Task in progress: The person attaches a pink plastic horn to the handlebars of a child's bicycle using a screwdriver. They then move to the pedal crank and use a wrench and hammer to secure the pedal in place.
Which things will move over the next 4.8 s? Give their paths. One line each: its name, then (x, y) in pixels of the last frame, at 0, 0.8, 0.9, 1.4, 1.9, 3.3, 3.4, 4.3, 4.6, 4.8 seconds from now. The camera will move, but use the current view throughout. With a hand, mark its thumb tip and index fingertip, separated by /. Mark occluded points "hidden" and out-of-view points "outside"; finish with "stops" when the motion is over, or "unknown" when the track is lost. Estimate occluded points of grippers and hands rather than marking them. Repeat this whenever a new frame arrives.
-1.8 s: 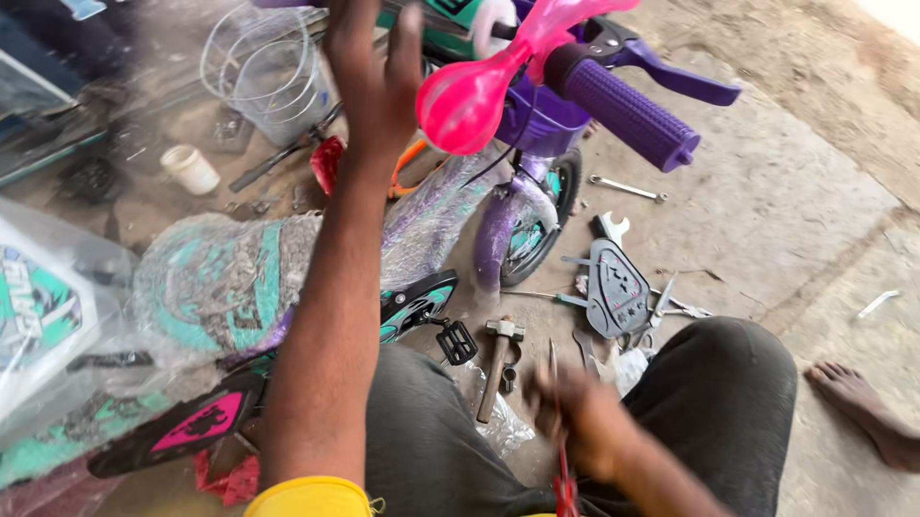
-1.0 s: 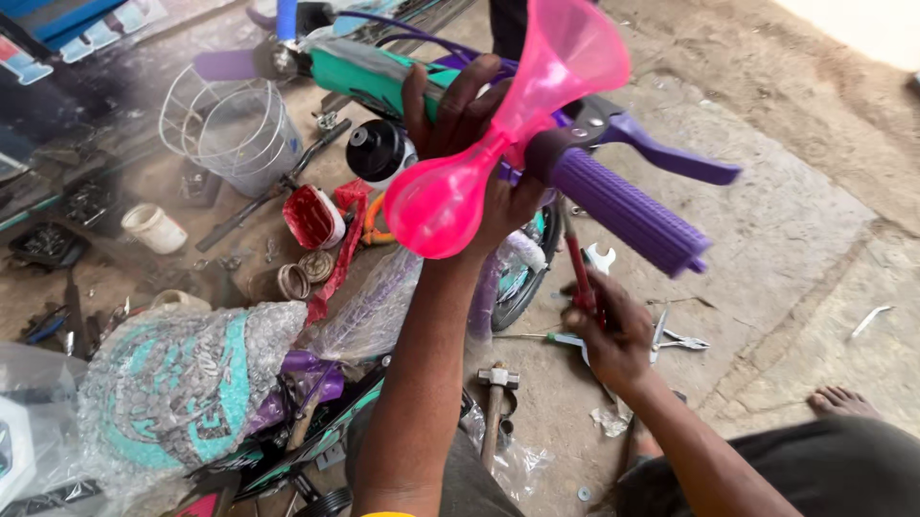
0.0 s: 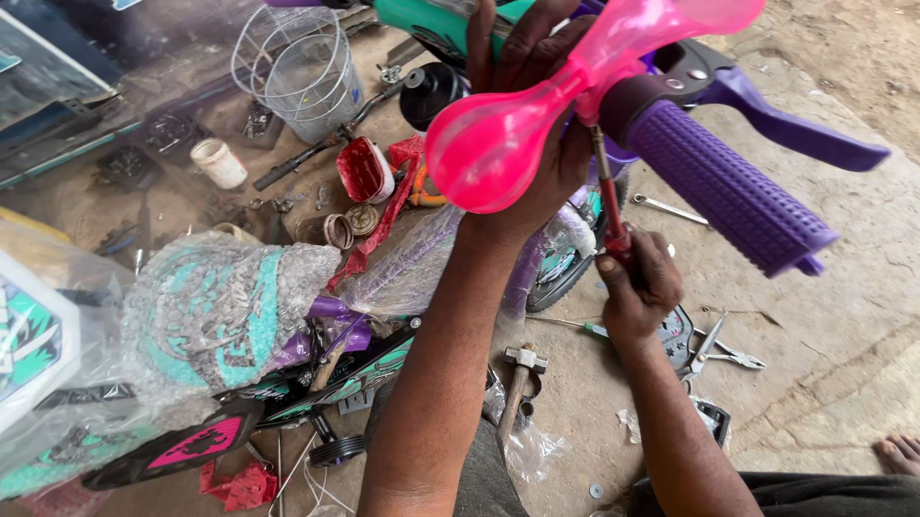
red-handled screwdriver: (609, 201) (612, 217) (604, 223) (605, 222) (579, 221) (570, 224) (566, 240) (567, 246) (582, 231) (583, 242)
pink plastic bulb horn: (572, 80) (578, 96) (578, 98) (593, 81) (577, 75) (556, 103) (547, 105) (568, 103) (583, 106) (589, 101)
left hand: (614, 99)/(611, 40) (622, 112)/(617, 69) (619, 138)/(621, 79) (597, 132)/(598, 76) (584, 118)/(562, 80) (557, 134)/(553, 108) (567, 140)/(560, 105) (571, 140)/(569, 113) (590, 147)/(588, 112) (597, 149)/(598, 108)
right hand: (602, 257)/(626, 226) (656, 254)/(641, 259) (613, 294)/(586, 274) (632, 288)/(586, 268) (574, 280)/(588, 246) (587, 289)/(565, 256) (608, 291)/(560, 289) (578, 322)/(540, 295) (585, 288)/(589, 258) (605, 274)/(563, 284)

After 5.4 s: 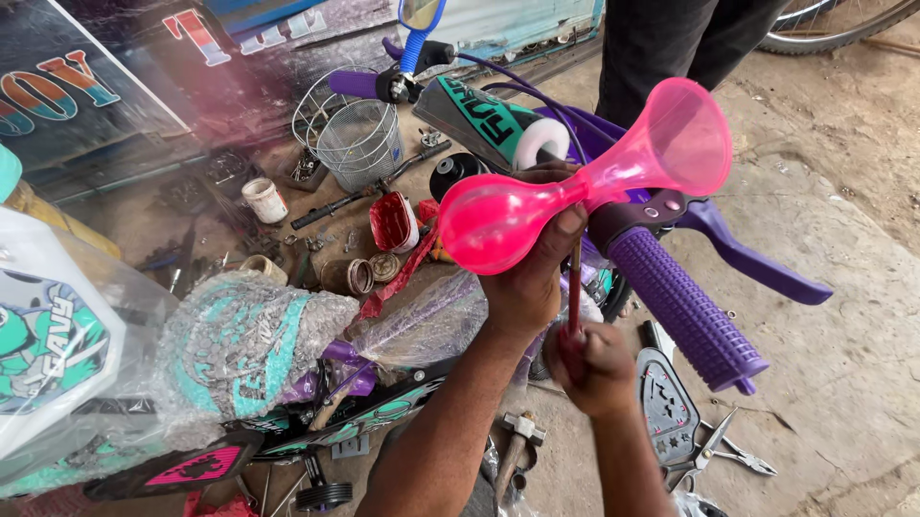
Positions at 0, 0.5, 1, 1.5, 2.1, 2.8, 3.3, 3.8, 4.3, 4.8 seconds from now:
red-handled screwdriver: (574, 302) (575, 287) (572, 288) (570, 291) (565, 316) (605, 309) (669, 275) (565, 364) (498, 386) hidden
pink plastic bulb horn: (574, 188) (576, 183) (571, 184) (571, 186) (563, 195) (565, 201) (636, 149) (489, 243) (424, 290) (406, 305)
purple and teal child's bicycle: (405, 327) (405, 327) (405, 327) (405, 327) (405, 327) (404, 340) (403, 323) (408, 333) (357, 359) (331, 375)
left hand: (584, 225)/(591, 203) (585, 214)/(586, 189) (580, 212)/(571, 185) (568, 212)/(565, 187) (557, 216)/(557, 191) (618, 230)/(601, 193) (649, 211)/(637, 215) (553, 222)/(551, 230) (436, 220)/(433, 234) (444, 229)/(420, 246)
right hand: (596, 342)/(561, 352) (583, 340)/(579, 315) (565, 340)/(568, 324) (575, 346)/(567, 317) (594, 349)/(535, 348) (604, 346)/(595, 309) (610, 348)/(638, 341) (564, 396)/(580, 371) (495, 409)/(512, 377) (494, 400)/(506, 369)

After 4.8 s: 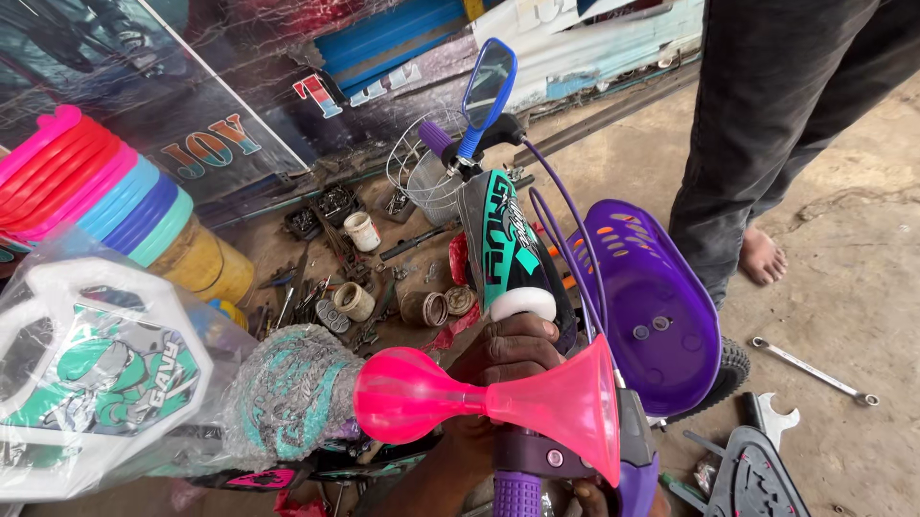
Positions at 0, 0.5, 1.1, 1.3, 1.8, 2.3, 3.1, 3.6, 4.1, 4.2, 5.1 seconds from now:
red-handled screwdriver: hidden hidden hidden (615, 473) (682, 408) (675, 418) (688, 408) (688, 391) hidden hidden hidden
pink plastic bulb horn: (476, 399) (471, 403) (489, 414) (503, 392) (639, 329) (645, 320) (618, 322) (614, 304) (621, 289) (623, 300) (629, 305)
purple and teal child's bicycle: (410, 448) (406, 454) (416, 467) (432, 445) (506, 408) (514, 391) (512, 392) (508, 398) (509, 392) (516, 398) (509, 389)
left hand: (518, 323)/(494, 339) (513, 325)/(486, 343) (548, 323)/(504, 347) (548, 318)/(521, 342) (660, 349)/(635, 308) (678, 365)/(626, 333) (659, 352)/(602, 323) (660, 330)/(621, 309) (681, 318)/(650, 307) (684, 316)/(637, 297) (690, 329)/(621, 300)
right hand: (584, 471)/(601, 438) (591, 453)/(608, 416) (602, 471)/(582, 415) (601, 484)/(603, 426) (677, 435)/(704, 403) (700, 445)/(660, 416) (710, 467)/(681, 416) (716, 420)/(675, 399) (694, 409)/(687, 382) (689, 398)/(666, 388) (671, 396)/(664, 389)

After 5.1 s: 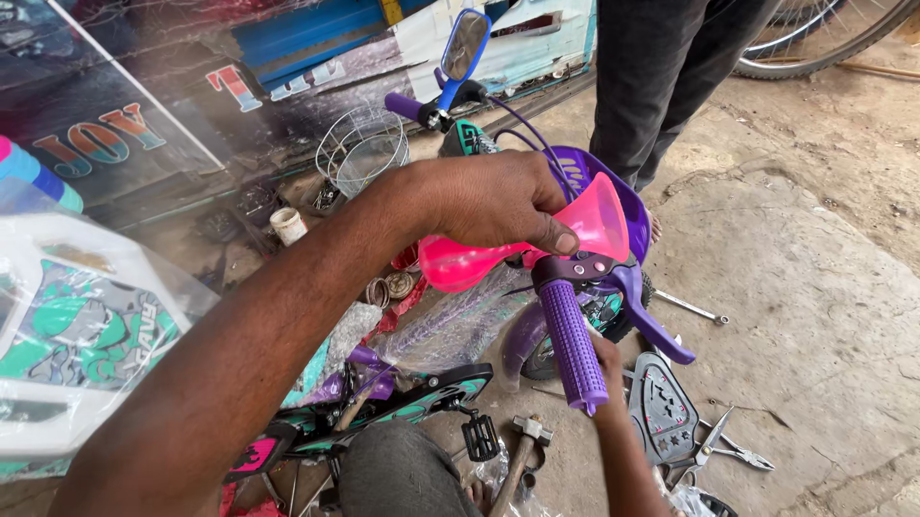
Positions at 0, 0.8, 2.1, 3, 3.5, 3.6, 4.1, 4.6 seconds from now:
red-handled screwdriver: hidden hidden (573, 312) (553, 302) (540, 310) (544, 298) (536, 303) (536, 300)
pink plastic bulb horn: (523, 244) (523, 238) (567, 210) (558, 219) (550, 222) (551, 220) (553, 221) (545, 222)
left hand: (568, 250)/(517, 241) (567, 245)/(526, 238) (558, 273)/(542, 226) (567, 234)/(574, 214) (542, 246)/(554, 217) (537, 249)/(558, 216) (547, 245)/(561, 219) (537, 247)/(556, 218)
right hand: (562, 342)/(557, 338) (569, 339)/(545, 340) (576, 345)/(566, 329) (557, 346)/(557, 320) (553, 335)/(545, 318) (552, 343)/(552, 320) (539, 339)/(535, 320) (552, 329)/(539, 323)

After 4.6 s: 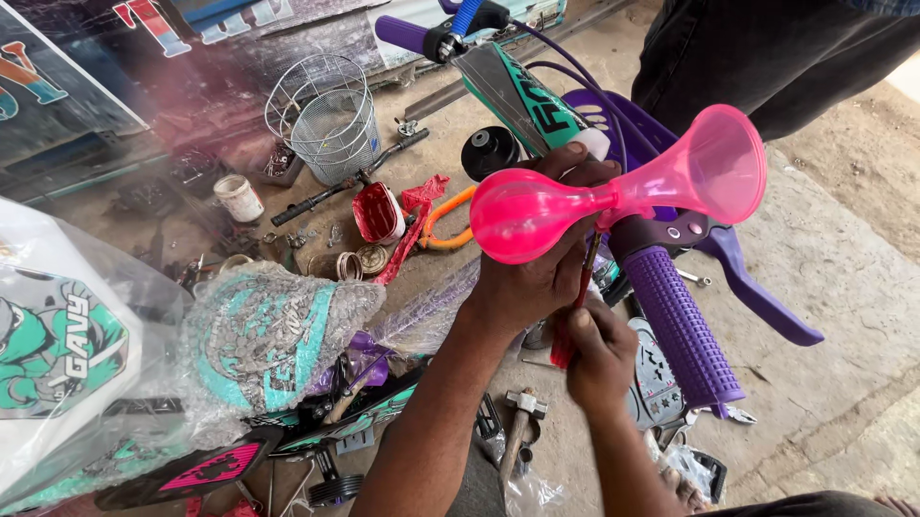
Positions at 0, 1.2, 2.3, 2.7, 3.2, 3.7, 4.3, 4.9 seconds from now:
red-handled screwdriver: (579, 290) (539, 314) (507, 366) (507, 381) (508, 399) (508, 399) (508, 399) hidden
pink plastic bulb horn: (604, 195) (623, 174) (568, 177) (568, 177) (568, 177) (568, 177) outside hidden
purple and teal child's bicycle: (417, 319) (417, 319) (417, 319) (417, 319) (407, 334) (430, 303) (332, 351) outside
left hand: (582, 225)/(618, 190) (574, 220)/(518, 136) (471, 232)/(443, 181) (291, 334)/(265, 321) (236, 322)/(186, 313) (262, 314)/(222, 298) (371, 366)/(238, 332) (291, 371)/(228, 378)
right hand: (578, 317)/(558, 308) (545, 319)/(534, 338) (501, 381)/(508, 379) (481, 337)/(492, 328) (483, 306)/(486, 302) (461, 297)/(459, 291) (382, 347)/(404, 292) (295, 500)/(314, 413)

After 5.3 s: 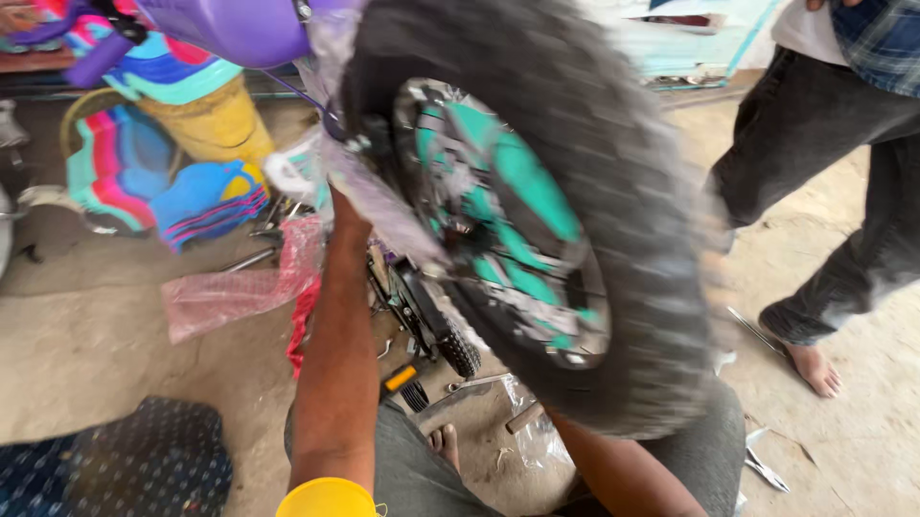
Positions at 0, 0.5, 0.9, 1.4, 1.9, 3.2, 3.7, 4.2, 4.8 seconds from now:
purple and teal child's bicycle: (374, 208) (307, 252) (294, 208) (302, 223) (296, 226) (313, 231) (330, 250) (329, 257) (343, 260)
left hand: (393, 179)/(371, 153) (345, 252)/(319, 238) (326, 272)/(298, 260) (330, 266)/(302, 256) (323, 271)/(293, 264) (322, 254)/(299, 239) (342, 284)/(316, 273) (347, 292)/(324, 285) (391, 305)/(390, 308)
right hand: (423, 348)/(417, 313) (405, 308)/(398, 308) (383, 223)/(387, 227) (382, 220)/(392, 229) (396, 246)/(403, 248) (421, 239)/(420, 234) (418, 257)/(417, 245) (424, 256)/(423, 240) (444, 271)/(432, 244)

